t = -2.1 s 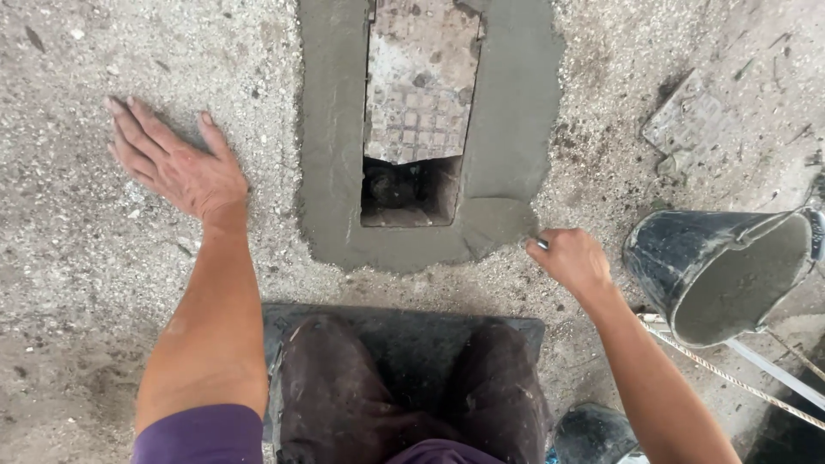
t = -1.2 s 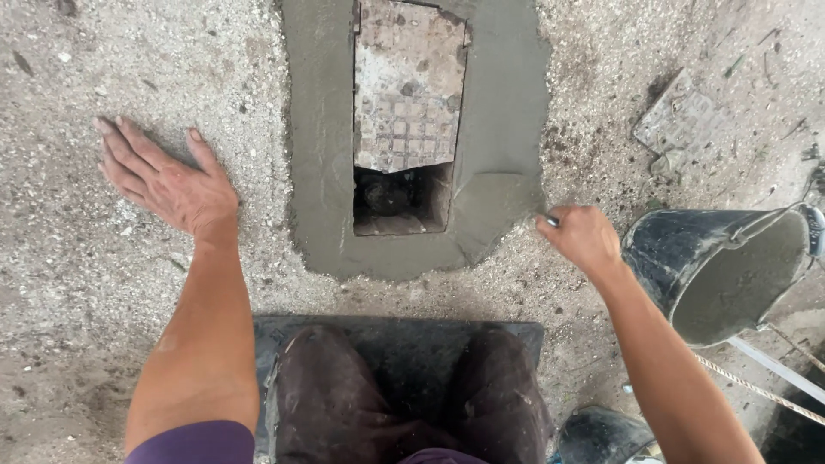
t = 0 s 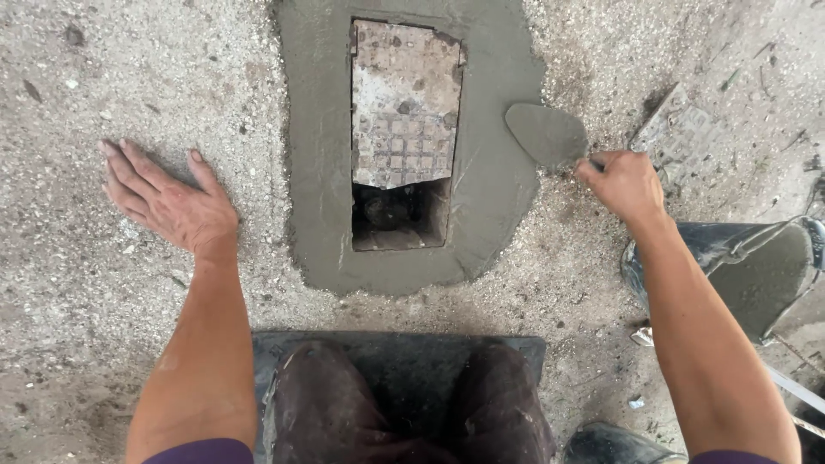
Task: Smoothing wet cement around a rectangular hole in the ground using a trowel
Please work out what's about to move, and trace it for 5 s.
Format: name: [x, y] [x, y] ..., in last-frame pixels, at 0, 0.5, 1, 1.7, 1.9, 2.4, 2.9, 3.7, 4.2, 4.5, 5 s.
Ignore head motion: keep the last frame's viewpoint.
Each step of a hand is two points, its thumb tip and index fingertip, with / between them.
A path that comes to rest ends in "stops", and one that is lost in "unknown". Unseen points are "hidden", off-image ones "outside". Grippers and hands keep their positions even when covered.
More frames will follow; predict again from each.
cement-coated trowel: [556, 140] [516, 165] [520, 141] [534, 98] [548, 79] [546, 95] [535, 105] [539, 155] [540, 195] [547, 203] [550, 229]
right hand: [573, 167]/[585, 181] [544, 176]/[557, 181] [552, 161]/[559, 178] [560, 120]/[566, 136] [571, 108]/[576, 131] [568, 123]/[578, 150] [558, 137]/[567, 165] [564, 181]/[572, 209] [560, 217]/[568, 244] [567, 240]/[564, 260] [564, 264]/[559, 285]

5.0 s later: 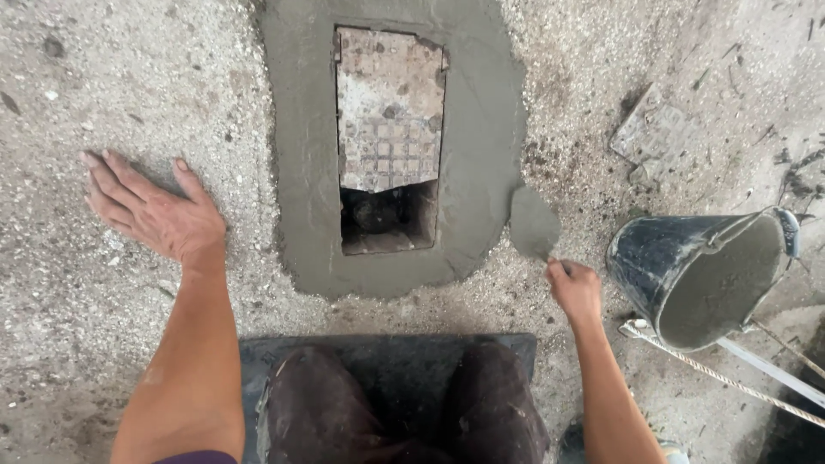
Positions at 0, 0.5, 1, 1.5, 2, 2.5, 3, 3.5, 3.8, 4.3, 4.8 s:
cement-coated trowel: [536, 228] [521, 271] [507, 267] [504, 265] [499, 306] [486, 308] [462, 302] [456, 295] [417, 318] [425, 305] [436, 297]
right hand: [551, 262]/[547, 283] [542, 303]/[543, 323] [526, 296]/[528, 319] [525, 298]/[524, 318] [522, 336]/[529, 362] [511, 342]/[512, 360] [480, 327]/[472, 350] [472, 324]/[467, 348] [439, 346]/[433, 369] [439, 332]/[430, 351] [449, 331]/[445, 350]

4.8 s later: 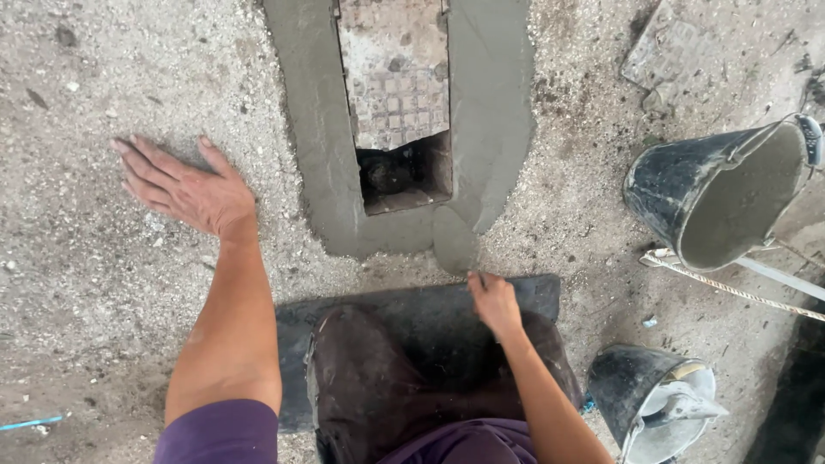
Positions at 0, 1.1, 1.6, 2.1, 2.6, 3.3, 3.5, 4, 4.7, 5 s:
cement-coated trowel: [456, 245] [494, 268] [492, 234] [503, 216] [533, 169] [517, 172] [528, 134] [555, 74] [544, 33] [522, 36]
right hand: [473, 274]/[470, 293] [509, 299]/[510, 311] [514, 262]/[516, 277] [533, 235]/[534, 244] [561, 186]/[569, 197] [543, 180]/[561, 188] [558, 142]/[572, 154] [591, 93]/[598, 108] [581, 52]/[586, 66] [556, 57]/[561, 71]

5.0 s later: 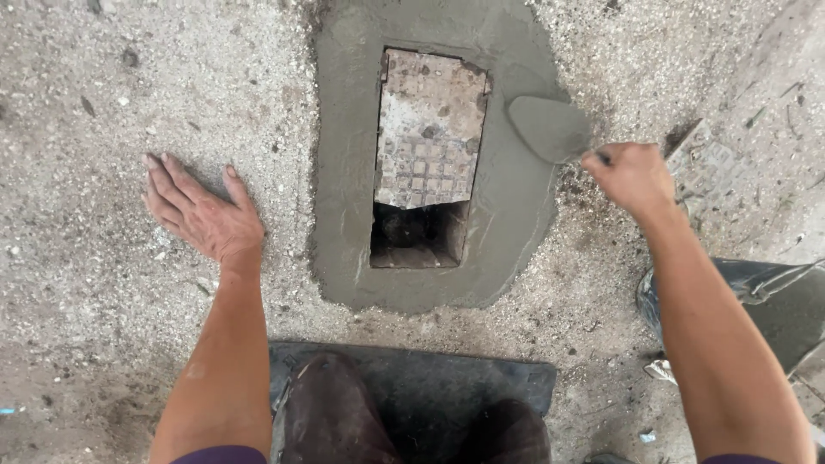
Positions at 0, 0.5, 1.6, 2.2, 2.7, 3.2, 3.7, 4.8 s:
cement-coated trowel: [557, 133] [566, 111] [569, 82] [564, 80] [586, 94] [592, 158] [593, 154] [551, 266]
right hand: [587, 159]/[590, 172] [593, 142]/[595, 166] [597, 102]/[609, 120] [595, 108]/[604, 135] [620, 122]/[632, 150] [623, 183]/[628, 188] [619, 184]/[622, 205] [579, 285]/[590, 308]

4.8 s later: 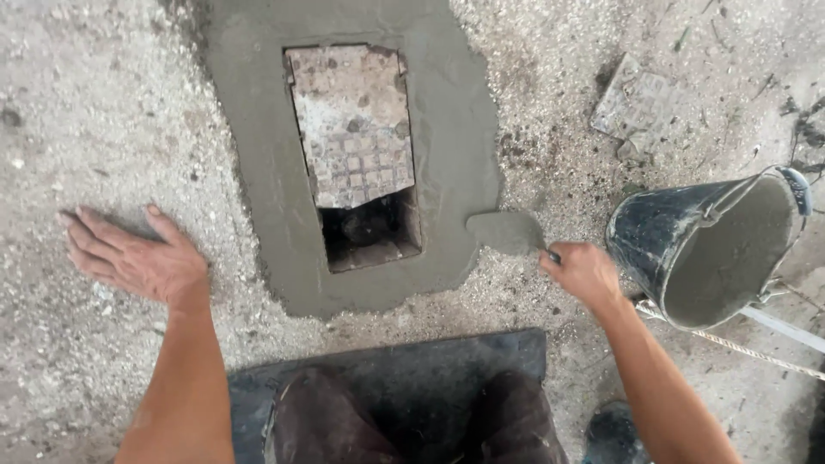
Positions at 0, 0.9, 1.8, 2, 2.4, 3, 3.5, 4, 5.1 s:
cement-coated trowel: [512, 235] [501, 287] [479, 307] [501, 274] [521, 263] [496, 263] [532, 201] [497, 300] [561, 341]
left hand: [147, 205]/[74, 208] [152, 203]/[82, 208] [152, 199]/[79, 207] [151, 201]/[78, 207] [150, 201]/[79, 209] [145, 199]/[73, 210] [151, 197]/[80, 208] [152, 197]/[80, 206] [344, 463]/[322, 427]
right hand: [541, 249]/[557, 268] [531, 309]/[535, 326] [507, 327]/[513, 342] [526, 293]/[530, 312] [543, 291]/[544, 306] [523, 280]/[534, 299] [556, 226]/[565, 248] [526, 317]/[534, 333] [562, 384]/[553, 398]

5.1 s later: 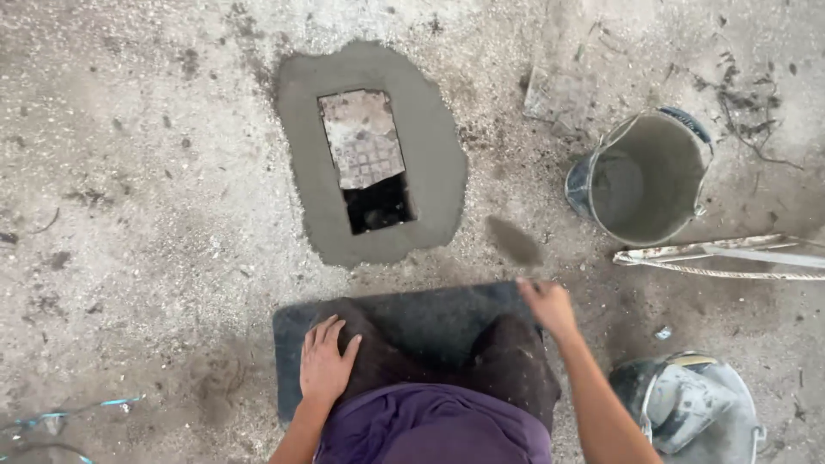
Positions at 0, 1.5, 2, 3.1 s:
cement-coated trowel: [517, 245] [531, 235] [485, 221] [528, 360]
left hand: [358, 339]/[344, 321] [337, 334]/[329, 322] [344, 335]/[333, 321] [315, 390]/[301, 373]
right hand: [523, 277]/[524, 298] [531, 249]/[537, 266] [491, 233]/[498, 245] [534, 382]/[535, 398]

